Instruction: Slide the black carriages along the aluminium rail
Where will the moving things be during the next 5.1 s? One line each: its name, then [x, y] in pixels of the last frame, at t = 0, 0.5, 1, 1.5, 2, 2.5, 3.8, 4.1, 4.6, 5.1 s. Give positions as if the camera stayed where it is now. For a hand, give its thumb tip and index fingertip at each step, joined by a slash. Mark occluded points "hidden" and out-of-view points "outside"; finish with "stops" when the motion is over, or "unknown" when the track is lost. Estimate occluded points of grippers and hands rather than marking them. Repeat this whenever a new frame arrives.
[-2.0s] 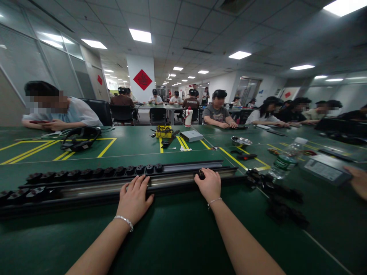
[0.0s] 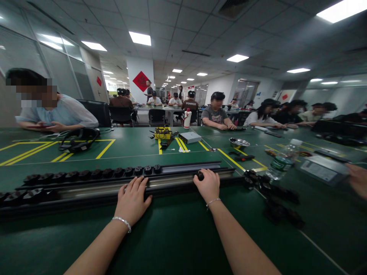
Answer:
right hand: [197, 176]/[198, 173] [198, 176]/[199, 172] [198, 176]/[199, 172] [198, 176]/[199, 172] [199, 176]/[201, 171] [200, 176]/[202, 171] [202, 176]/[204, 170] stops

